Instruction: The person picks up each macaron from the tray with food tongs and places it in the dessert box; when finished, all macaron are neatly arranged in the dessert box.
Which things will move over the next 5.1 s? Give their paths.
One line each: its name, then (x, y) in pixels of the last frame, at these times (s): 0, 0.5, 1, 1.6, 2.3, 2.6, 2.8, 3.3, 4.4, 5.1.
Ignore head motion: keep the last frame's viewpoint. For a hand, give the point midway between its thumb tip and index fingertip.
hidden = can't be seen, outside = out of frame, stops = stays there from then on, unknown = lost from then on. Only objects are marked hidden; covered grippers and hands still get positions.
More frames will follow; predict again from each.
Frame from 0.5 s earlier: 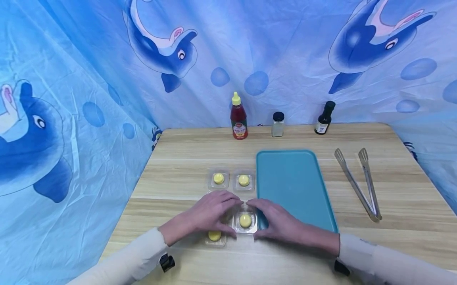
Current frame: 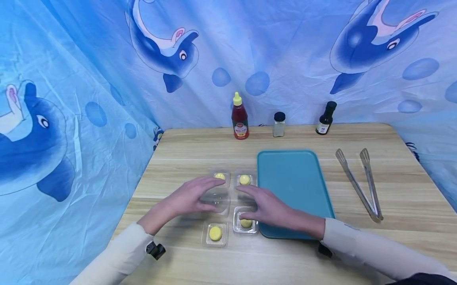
clear plastic lid: (218, 203) (218, 203) (218, 203) (218, 199) (220, 182) (222, 178) (221, 177) (222, 178) (222, 179) (219, 196)
left hand: (217, 198) (206, 202) (206, 204) (205, 200) (210, 183) (210, 180) (210, 176) (211, 178) (212, 179) (210, 199)
right hand: (233, 204) (222, 203) (220, 204) (217, 198) (226, 177) (229, 175) (230, 179) (231, 183) (224, 178) (220, 197)

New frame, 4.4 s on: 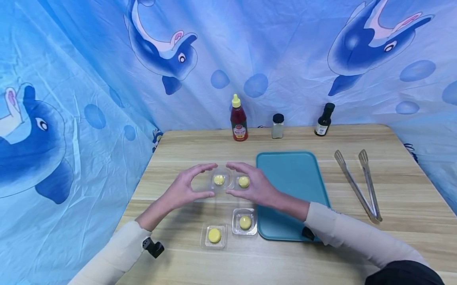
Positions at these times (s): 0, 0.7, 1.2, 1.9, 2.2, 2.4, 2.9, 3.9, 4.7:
clear plastic lid: (221, 180) (218, 198) (217, 217) (214, 233) (215, 234) (214, 234) (214, 229) (217, 215) (217, 215)
clear box base with yellow macaron: (214, 236) (214, 236) (214, 236) (214, 236) (214, 236) (214, 235) (214, 231) (217, 216) (217, 216)
left hand: (211, 181) (209, 201) (206, 221) (205, 237) (205, 239) (205, 239) (205, 234) (208, 218) (208, 212)
right hand: (222, 180) (219, 199) (218, 220) (215, 237) (215, 238) (215, 238) (215, 235) (218, 219) (231, 221)

